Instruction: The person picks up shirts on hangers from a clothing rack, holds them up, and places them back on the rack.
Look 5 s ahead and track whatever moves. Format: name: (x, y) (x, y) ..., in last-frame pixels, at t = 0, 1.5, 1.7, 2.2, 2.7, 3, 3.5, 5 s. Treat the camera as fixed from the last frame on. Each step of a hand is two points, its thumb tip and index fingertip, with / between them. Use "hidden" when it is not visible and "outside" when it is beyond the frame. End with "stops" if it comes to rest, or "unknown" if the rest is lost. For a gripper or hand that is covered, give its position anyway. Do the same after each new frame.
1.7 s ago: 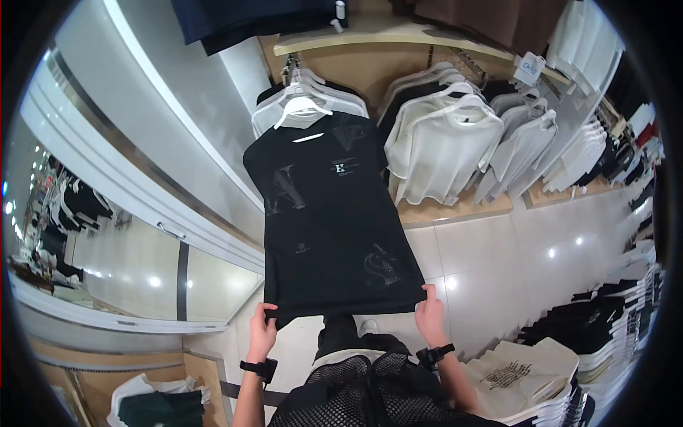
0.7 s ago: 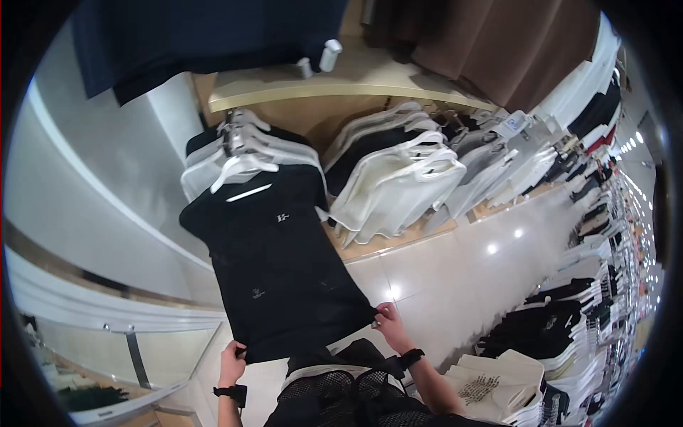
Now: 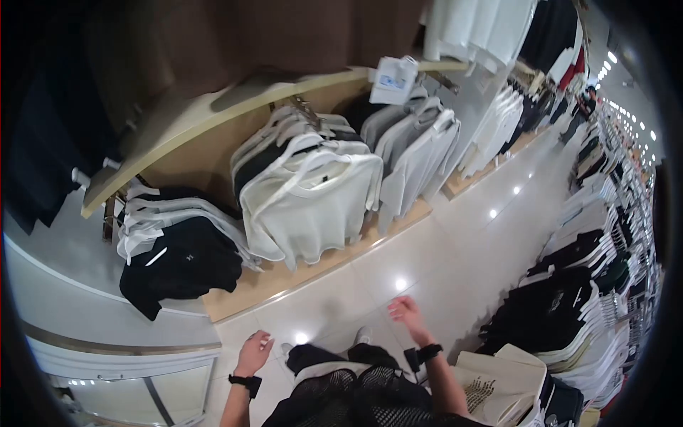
cream shirt on white hanger: (312, 211) (312, 211) (312, 211) (306, 227) (315, 215) (325, 219) (368, 233) (338, 203)
left hand: (271, 339)/(267, 333) (261, 257)/(253, 258) (244, 260)/(248, 263) (259, 260)/(260, 257) (241, 280)/(245, 280) (236, 300)/(238, 299) (362, 281)/(336, 275) (330, 267)/(322, 267)
right hand: (394, 299)/(392, 299) (381, 190)/(375, 196) (379, 190)/(373, 198) (376, 196)/(368, 201) (390, 211)/(386, 205) (412, 207)/(407, 206) (414, 252)/(408, 245) (414, 210)/(407, 208)

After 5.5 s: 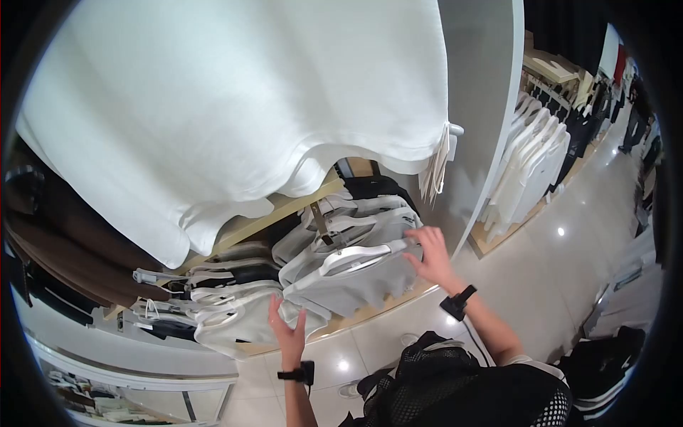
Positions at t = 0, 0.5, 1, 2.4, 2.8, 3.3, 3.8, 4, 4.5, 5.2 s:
light grey shirt on white hanger: (357, 280) (356, 285) (357, 315) (185, 375) (175, 350) (178, 351) (176, 359) (184, 359) (230, 386) (305, 345)
left hand: (303, 311)/(280, 295) (316, 299)/(302, 298) (294, 338)/(284, 333) (160, 389)/(159, 394) (148, 359)/(145, 362) (149, 351)/(147, 353) (144, 351)/(141, 351) (149, 347)/(145, 346) (187, 364)/(181, 360) (249, 319)/(243, 311)
right hand: (406, 251)/(408, 234) (412, 263)/(422, 251) (402, 285)/(409, 278) (170, 344)/(170, 341) (168, 333)/(168, 330) (174, 345)/(172, 340) (178, 360)/(174, 354) (186, 368)/(183, 362) (241, 420)/(242, 419) (341, 359)/(344, 357)

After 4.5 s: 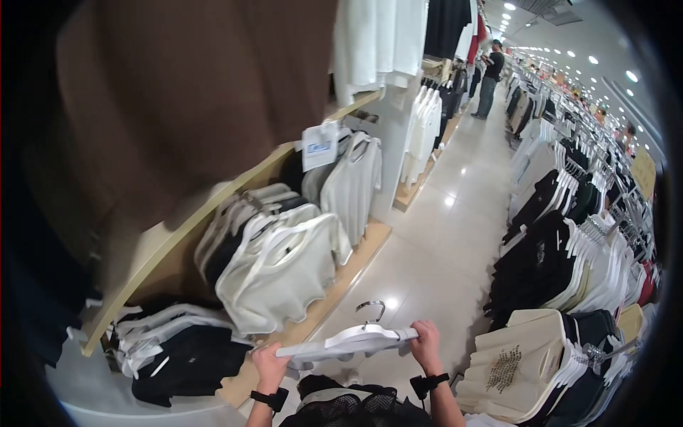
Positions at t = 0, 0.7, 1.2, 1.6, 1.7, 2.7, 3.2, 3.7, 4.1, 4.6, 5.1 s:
black printed T-shirt on white hanger: (192, 368) (192, 368) (192, 368) (192, 368) (192, 368) (192, 368) (192, 368) (192, 368) (192, 368) (250, 341) (245, 372)
light grey shirt on white hanger: (347, 348) (387, 249) (371, 206) (372, 221) (372, 221) (376, 201) stops
left hand: (293, 350)/(280, 352) (348, 226)/(337, 225) (355, 197)/(344, 200) (368, 214)/(360, 216) (369, 213)/(359, 214) (402, 254)/(386, 263) (401, 357)/(394, 367) (322, 413)/(320, 415) outside (181, 405)/(168, 401) (180, 400)/(172, 406)
right hand: (409, 332)/(411, 328) (426, 205)/(426, 203) (400, 159)/(398, 156) (393, 172)/(389, 168) (392, 172)/(389, 168) (393, 201)/(390, 198) (367, 285)/(364, 286) (289, 349)/(286, 349) (200, 347)/(190, 339) (217, 346)/(213, 332) (236, 355)/(244, 340)

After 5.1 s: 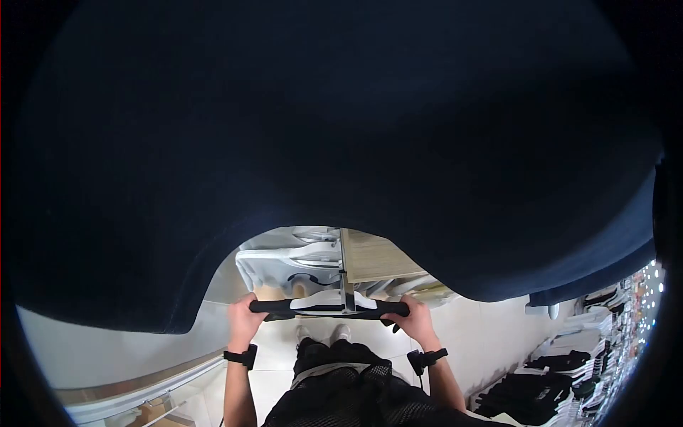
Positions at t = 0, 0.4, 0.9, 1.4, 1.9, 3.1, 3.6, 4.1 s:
black printed T-shirt on white hanger: (326, 311) (325, 318) (318, 300) (310, 283) (285, 259) stops
cream shirt on white hanger: (448, 281) (448, 281) (448, 281) (448, 281) (448, 281) (435, 259) (445, 258) (420, 268)
left hand: (266, 305)/(252, 306) (263, 304)/(253, 304) (261, 301)/(248, 302) (283, 306)/(262, 280) (348, 327)/(349, 312) (407, 259)/(402, 251) (402, 262)/(393, 257) (401, 267)/(392, 263)
right hand: (382, 312)/(399, 305) (385, 312)/(402, 306) (380, 297)/(395, 289) (377, 295)/(392, 277) (407, 347)/(414, 340) (459, 251)/(468, 240) (455, 253)/(455, 246) (454, 254)/(456, 247)

